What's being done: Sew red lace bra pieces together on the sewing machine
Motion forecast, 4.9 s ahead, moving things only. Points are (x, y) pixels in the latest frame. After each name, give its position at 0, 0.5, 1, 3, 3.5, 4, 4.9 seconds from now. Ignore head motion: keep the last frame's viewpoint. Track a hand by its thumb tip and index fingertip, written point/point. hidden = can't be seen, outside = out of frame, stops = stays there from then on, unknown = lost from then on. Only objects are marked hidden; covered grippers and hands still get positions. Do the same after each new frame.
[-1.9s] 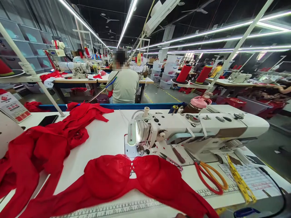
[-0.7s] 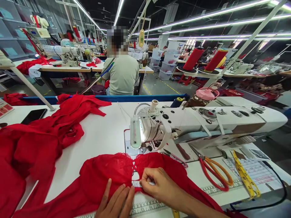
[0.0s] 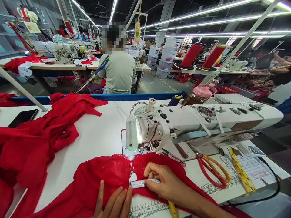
red lace bra: (125, 174) hidden hidden hidden (130, 170) stops
yellow measuring tape: (145, 183) (145, 184) (143, 182) (245, 172) stops
right hand: (148, 182)/(147, 181) (149, 180)/(148, 179) (148, 180)/(147, 179) outside/(163, 217) (139, 188)/(135, 171) (143, 205)/(136, 167) (145, 202)/(136, 169)

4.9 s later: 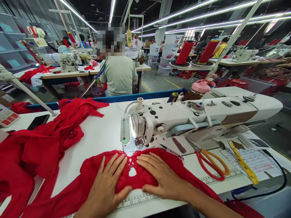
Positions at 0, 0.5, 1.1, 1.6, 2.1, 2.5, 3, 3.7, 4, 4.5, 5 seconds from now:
red lace bra: (132, 167) (131, 166) (131, 166) (132, 166) (132, 166) (131, 166) (137, 169) (125, 191) (123, 201) (106, 185) (111, 192)
left hand: (127, 183)/(128, 159) (127, 183)/(128, 159) (127, 183)/(128, 158) (127, 183)/(128, 158) (127, 183)/(128, 159) (127, 183)/(128, 159) (130, 181)/(132, 149) (114, 174)/(125, 176) (114, 189)/(125, 189) (121, 195)/(127, 202) (126, 202)/(131, 210)
right hand: (143, 191)/(135, 162) (143, 190)/(136, 163) (144, 188)/(136, 162) (144, 189)/(136, 162) (144, 190)/(136, 162) (145, 186)/(137, 163) (154, 158)/(151, 151) (142, 205)/(139, 198) (138, 191)/(130, 191) (144, 194)/(135, 197) (154, 205)/(142, 202)

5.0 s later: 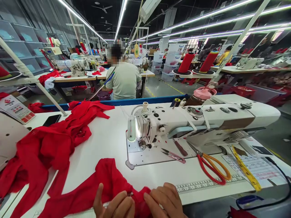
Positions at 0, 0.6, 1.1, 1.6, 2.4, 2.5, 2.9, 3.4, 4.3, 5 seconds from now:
red lace bra: (117, 185) (91, 157) (110, 157) (105, 159) (109, 153) (110, 152) stops
left hand: (131, 194)/(135, 202) (82, 154)/(91, 147) (136, 161)/(137, 160) (137, 182)/(135, 158) (137, 162)/(138, 152) (138, 159)/(139, 150) (137, 155)/(139, 149) (140, 157)/(141, 152) (137, 157)/(138, 152) (139, 156)/(141, 148)
right hand: (156, 199)/(145, 196) (101, 143)/(97, 141) (147, 160)/(138, 155) unknown

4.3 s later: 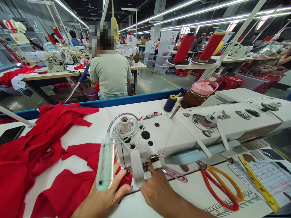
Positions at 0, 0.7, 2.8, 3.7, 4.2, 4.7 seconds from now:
red lace bra: (86, 180) (85, 182) hidden (85, 185) outside outside
right hand: (140, 178)/(130, 170) (143, 179)/(139, 182) (141, 175)/(135, 175) (132, 199)/(121, 192) unknown

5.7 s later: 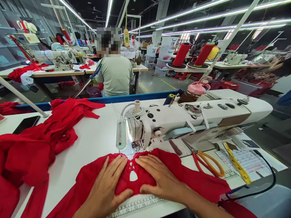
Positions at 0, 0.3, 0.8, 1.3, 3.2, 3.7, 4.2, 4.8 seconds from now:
red lace bra: (132, 168) (132, 168) (133, 168) (133, 169) (131, 170) (136, 168) (131, 176) (132, 179)
left hand: (128, 187)/(127, 159) (128, 186)/(127, 158) (128, 186)/(126, 157) (128, 185)/(130, 167) (115, 196)/(120, 181) unknown
right hand: (141, 194)/(135, 160) (141, 194)/(134, 161) (140, 192)/(134, 160) (141, 179)/(135, 163) (155, 195)/(148, 181) outside/(163, 196) (158, 194)/(146, 188) (137, 186)/(133, 169)

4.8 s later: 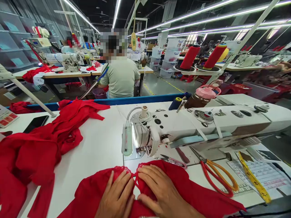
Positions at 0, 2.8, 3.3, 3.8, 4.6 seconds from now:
red lace bra: (135, 185) outside hidden hidden hidden
red lace bra: hidden hidden (33, 160) outside (119, 191)

